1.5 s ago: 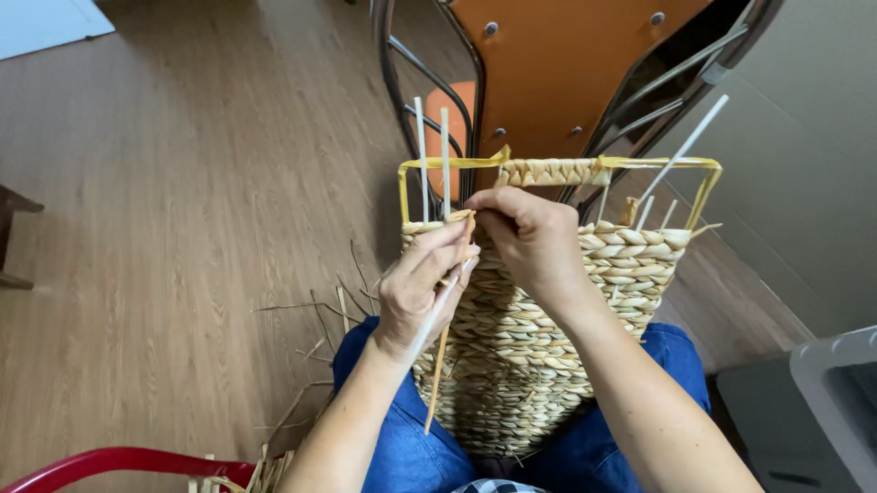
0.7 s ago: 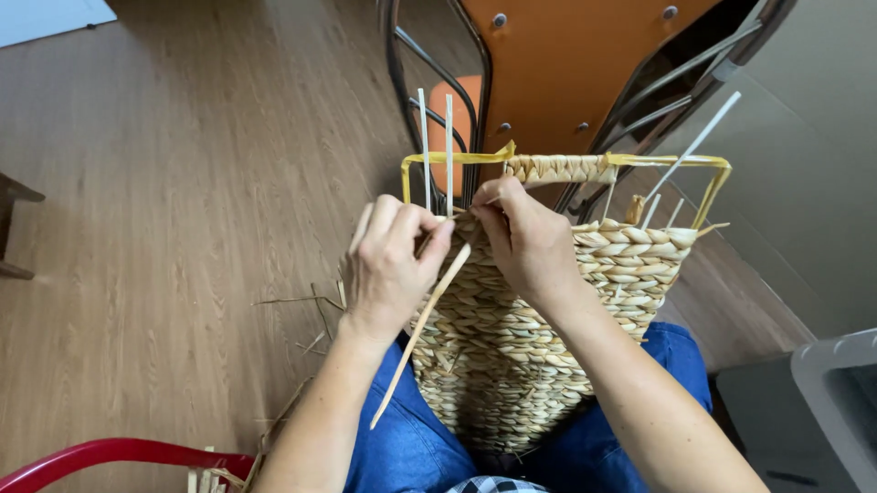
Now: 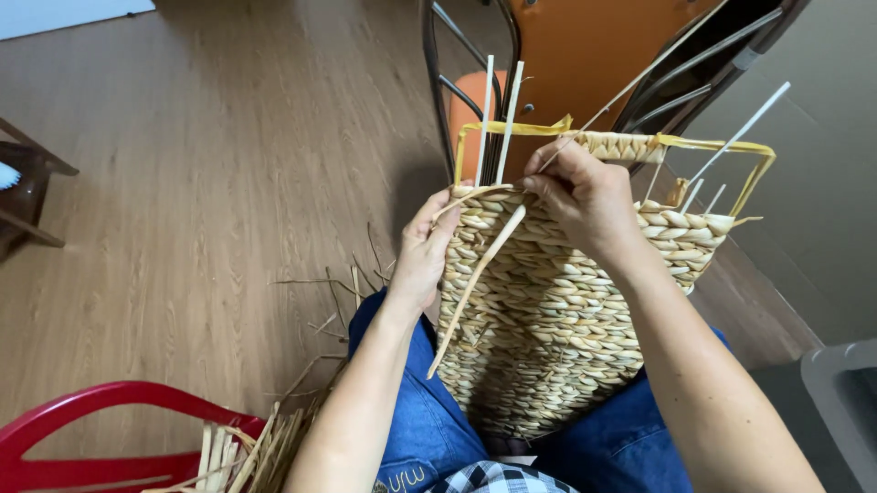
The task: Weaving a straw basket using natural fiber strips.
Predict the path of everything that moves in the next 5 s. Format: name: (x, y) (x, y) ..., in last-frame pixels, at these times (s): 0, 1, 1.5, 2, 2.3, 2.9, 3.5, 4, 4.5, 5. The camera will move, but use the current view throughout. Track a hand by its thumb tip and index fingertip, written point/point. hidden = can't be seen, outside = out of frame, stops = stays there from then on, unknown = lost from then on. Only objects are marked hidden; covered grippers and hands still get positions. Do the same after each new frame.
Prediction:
woven straw basket with wire frame: (569, 290) (585, 299) (580, 294) (580, 292) (576, 288) (588, 295) (583, 290) stops
yellow-brown straw strips: hidden hidden hidden hidden (284, 301) (452, 226) (466, 254) (476, 272) (496, 210) (519, 208)
left hand: (458, 205)/(473, 187) (231, 409)/(225, 409) unknown
right hand: (529, 179)/(537, 171) (539, 198)/(545, 191) (537, 197)/(542, 191) (534, 197)/(541, 189) (538, 195)/(541, 189) (541, 198)/(541, 156) (539, 206)/(543, 198) (540, 206)/(550, 156) (540, 203)/(537, 179) (534, 199)/(537, 182)

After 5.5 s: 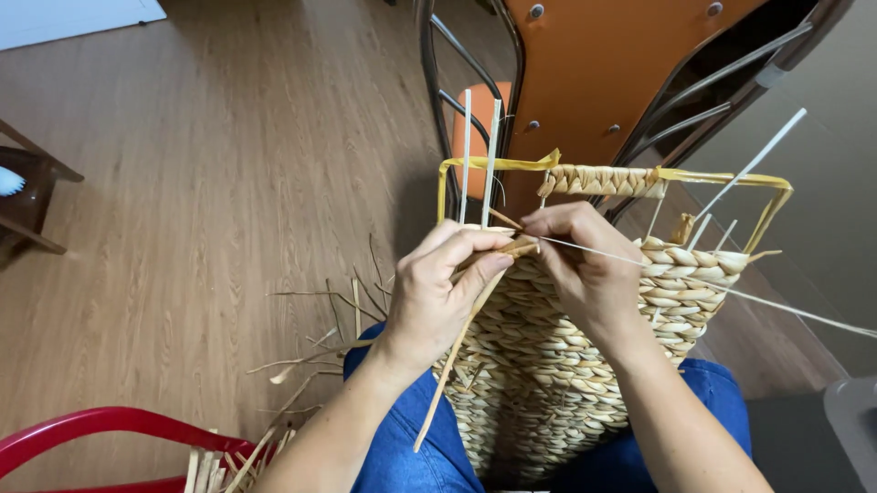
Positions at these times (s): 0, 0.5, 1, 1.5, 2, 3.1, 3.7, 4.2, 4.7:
woven straw basket with wire frame: (565, 322) (558, 311) (557, 311) (552, 308) (551, 313) (558, 316) (556, 315) (559, 319) (557, 328)
yellow-brown straw strips: (507, 249) (512, 251) (498, 238) (486, 227) (475, 237) (449, 272) (443, 280) stops
pale tan straw strips: hidden hidden hidden hidden hidden hidden hidden (221, 412) (292, 291)
left hand: (505, 255)/(504, 236) (509, 252)/(507, 228) (500, 230)/(500, 215) (474, 231)/(485, 211) (466, 208)/(473, 182) (407, 221)/(403, 209) (213, 438)/(206, 436) (208, 431)/(215, 423) (278, 296)/(291, 285)
right hand: (533, 239)/(539, 230) (527, 259)/(541, 254) (520, 244)/(526, 238) (544, 202)/(545, 194) (499, 210)/(501, 194) (489, 207)/(496, 198) (487, 212)/(496, 203) (492, 213)/(499, 204) (497, 216)/(501, 206)

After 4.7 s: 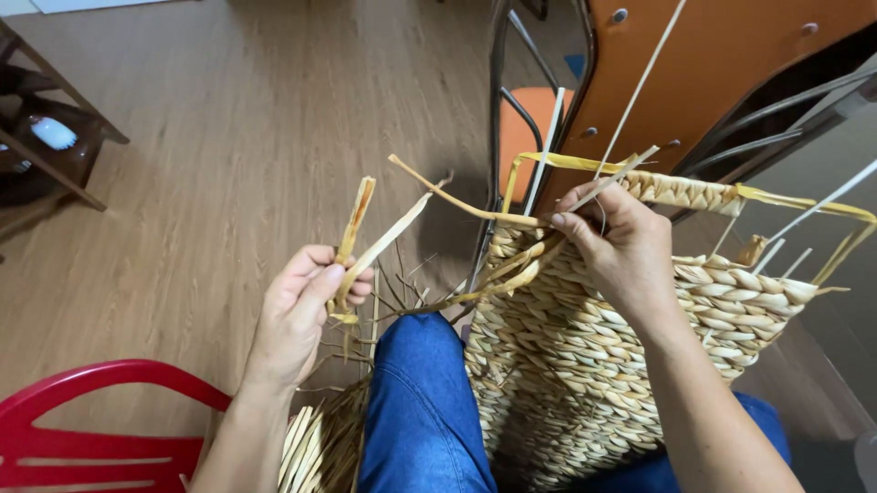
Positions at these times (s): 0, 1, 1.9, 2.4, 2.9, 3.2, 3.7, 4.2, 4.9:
woven straw basket with wire frame: (610, 336) (610, 325) (607, 318) (608, 318) (606, 320) (607, 320) (607, 320) (611, 317) (615, 315)
yellow-brown straw strips: (496, 281) (520, 266) (535, 232) (509, 187) (475, 181) (467, 225) (503, 202) (511, 225) (502, 211)
pale tan straw strips: (347, 267) (519, 220) hidden hidden (497, 242) (500, 244) (505, 248) (499, 209) (491, 148)
left hand: (334, 270)/(347, 262) (535, 224)/(541, 208) (529, 250)/(521, 219) (512, 198)/(506, 172) (533, 187)/(537, 181) (510, 193)/(532, 202) (507, 206)/(494, 172) (509, 248)/(501, 214) (502, 218)/(499, 186)
right hand: (559, 217)/(565, 208) (571, 247)/(582, 239) (561, 196)/(569, 182) (535, 211)/(542, 194) (546, 204)/(546, 196) (542, 191)/(540, 185) (535, 203)/(530, 180) (543, 191)/(554, 177) (528, 190)/(541, 169)

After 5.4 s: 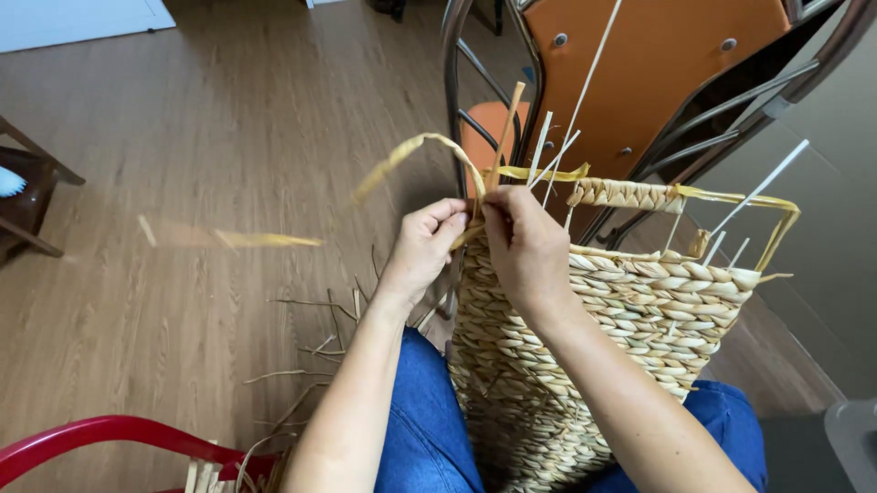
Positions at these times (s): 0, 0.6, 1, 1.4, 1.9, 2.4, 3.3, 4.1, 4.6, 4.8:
woven straw basket with wire frame: (575, 331) (587, 353) (570, 331) (569, 334) (570, 341) (567, 340) (577, 337) (580, 326) stops
yellow-brown straw strips: (466, 237) (487, 255) (461, 212) (419, 191) (381, 212) (409, 182) hidden hidden hidden hidden
pale tan straw strips: (404, 151) (452, 225) (483, 265) (456, 268) (456, 268) (434, 237) (448, 220) (455, 210) (434, 223) (411, 236)
left hand: (463, 216)/(475, 206) (489, 205)/(518, 203) (444, 198)/(460, 202) (371, 165)/(385, 156) (341, 230)/(353, 247) (469, 246)/(473, 241) (491, 222)/(508, 217) (478, 210)/(494, 215) (471, 213)/(481, 214) (469, 216)/(477, 211)
right hand: (486, 207)/(494, 196) (510, 263)/(503, 232) (539, 239)/(522, 211) (552, 174)/(534, 161) (453, 217)/(466, 197) (449, 199)/(452, 190) (529, 218)/(528, 211) (512, 225)/(522, 211) (506, 218)/(523, 214) (493, 231)/(511, 211)

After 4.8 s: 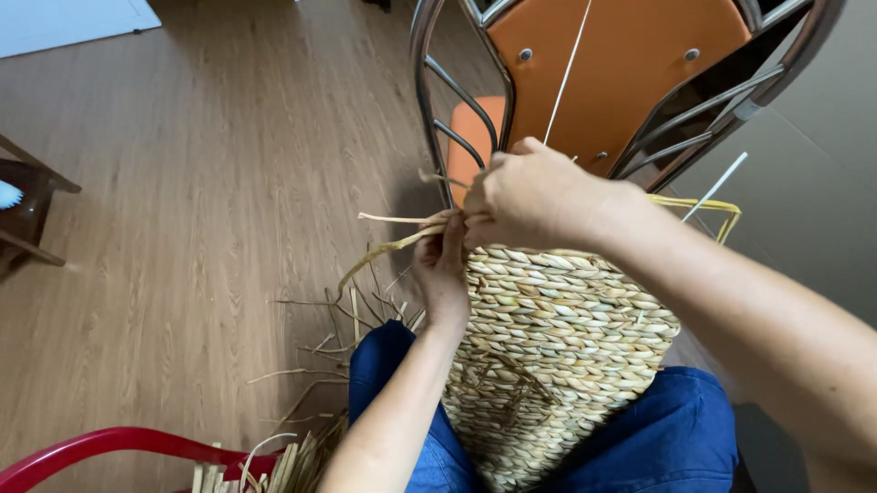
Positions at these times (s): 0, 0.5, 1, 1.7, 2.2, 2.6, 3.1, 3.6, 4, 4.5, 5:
pale tan straw strips: (391, 246) (424, 242) (417, 223) (589, 214) (557, 226) (530, 220) (595, 310) (584, 275) (586, 290) (558, 293) (549, 275)
left hand: (453, 220)/(461, 215) (458, 221)/(459, 209) (489, 216)/(487, 207) (497, 213)/(493, 207) (484, 196)/(488, 191) (499, 209)/(509, 201) (494, 194)/(498, 198) (509, 209)/(504, 205) (493, 205)/(505, 198) (522, 220)/(531, 208) (495, 204)/(497, 188)
right hand: (470, 239)/(489, 217) (561, 344)/(555, 323) (538, 261)/(550, 212) (606, 223)/(601, 198) (533, 207)/(528, 210) (524, 231)/(542, 197) (497, 268)/(518, 261) (600, 189)/(595, 178) (551, 181)/(547, 184) (562, 239)/(574, 198) (574, 237)/(585, 223)

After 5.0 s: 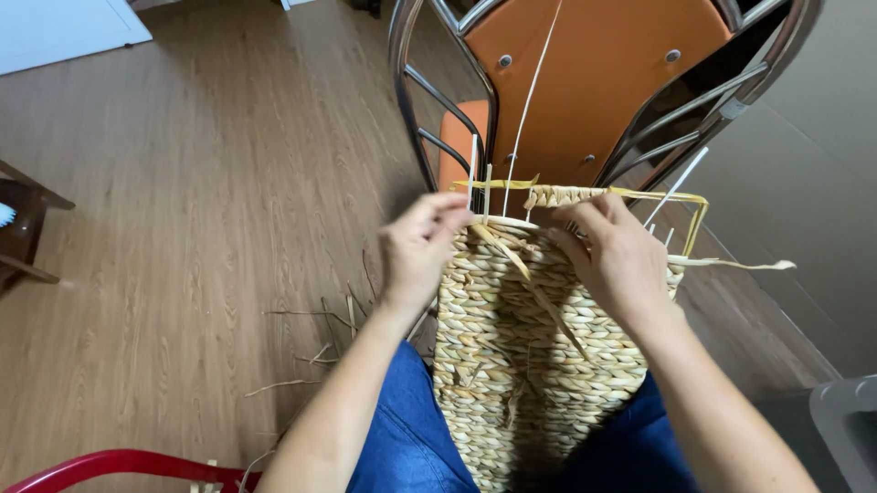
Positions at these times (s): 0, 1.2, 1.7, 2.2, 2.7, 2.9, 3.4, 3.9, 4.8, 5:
pale tan straw strips: (528, 278) (541, 274) (552, 274) (543, 254) (546, 251) (546, 251) (546, 251) (546, 251) (548, 307) (533, 293)
left hand: (470, 210)/(472, 194) (490, 206)/(491, 198) (507, 210)/(513, 207) (492, 198)/(497, 203) (439, 201)/(447, 198) (450, 206)/(460, 208) (447, 229)/(462, 226) (430, 233)/(445, 231) (499, 219)/(492, 219) (503, 218)/(495, 216)
right hand: (549, 239)/(560, 224) (542, 189)/(536, 188) (526, 231)/(530, 214) (535, 228)/(552, 228) (615, 246)/(623, 246) (619, 244)/(630, 243) (666, 276)/(669, 277) (661, 273)/(665, 273) (598, 292)/(611, 275) (545, 295)/(565, 267)

